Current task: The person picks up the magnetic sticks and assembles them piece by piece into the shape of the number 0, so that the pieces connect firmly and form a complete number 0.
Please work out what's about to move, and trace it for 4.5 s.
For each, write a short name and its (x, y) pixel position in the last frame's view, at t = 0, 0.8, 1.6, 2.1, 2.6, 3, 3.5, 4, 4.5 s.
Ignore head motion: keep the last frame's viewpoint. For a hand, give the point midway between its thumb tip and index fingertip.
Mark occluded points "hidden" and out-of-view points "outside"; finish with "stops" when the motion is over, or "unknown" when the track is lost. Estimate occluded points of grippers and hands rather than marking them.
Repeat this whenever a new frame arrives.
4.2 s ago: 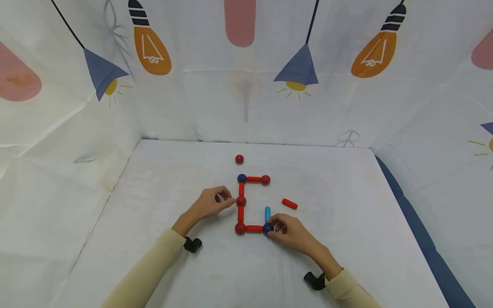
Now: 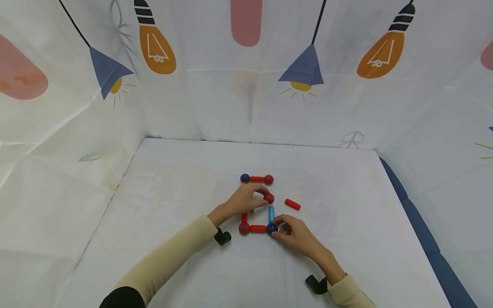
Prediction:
red magnetic stick: (293, 204) (293, 204) (293, 204) (293, 204) (293, 204) (292, 203) (290, 200) (282, 193) (276, 192)
left hand: (270, 201) (271, 202) (246, 199) stops
right hand: (273, 232) (273, 232) (273, 232) (274, 231) (290, 205) (291, 205) (289, 202) (281, 195) (277, 189)

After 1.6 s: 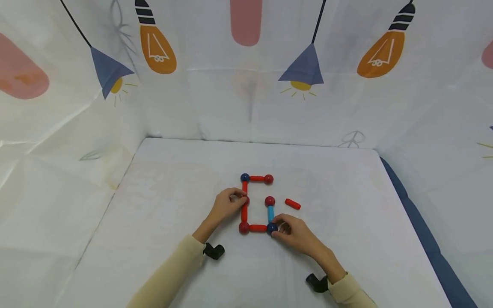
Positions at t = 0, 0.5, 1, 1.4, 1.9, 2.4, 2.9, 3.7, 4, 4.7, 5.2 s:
red magnetic stick: (293, 204) (293, 204) (293, 203) (292, 203) (290, 199) (282, 193) (276, 191) (270, 190) stops
right hand: (273, 232) (274, 231) (290, 205) (291, 205) (289, 202) (281, 194) (277, 189) (272, 185) stops

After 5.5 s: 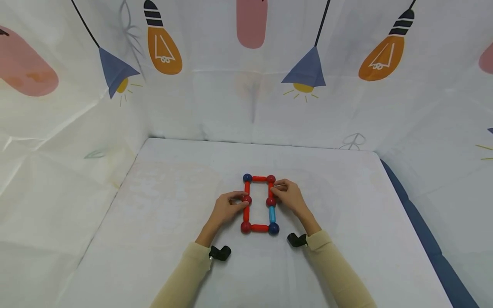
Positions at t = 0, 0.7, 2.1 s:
red magnetic ball: (271, 202) (271, 202) (274, 181)
red magnetic stick: (271, 191) (272, 190) (275, 170)
magnetic stick and ball assembly: (260, 204) (260, 204) (263, 182)
left hand: (248, 200) (248, 201) (253, 178)
right hand: (274, 188) (273, 202) (275, 180)

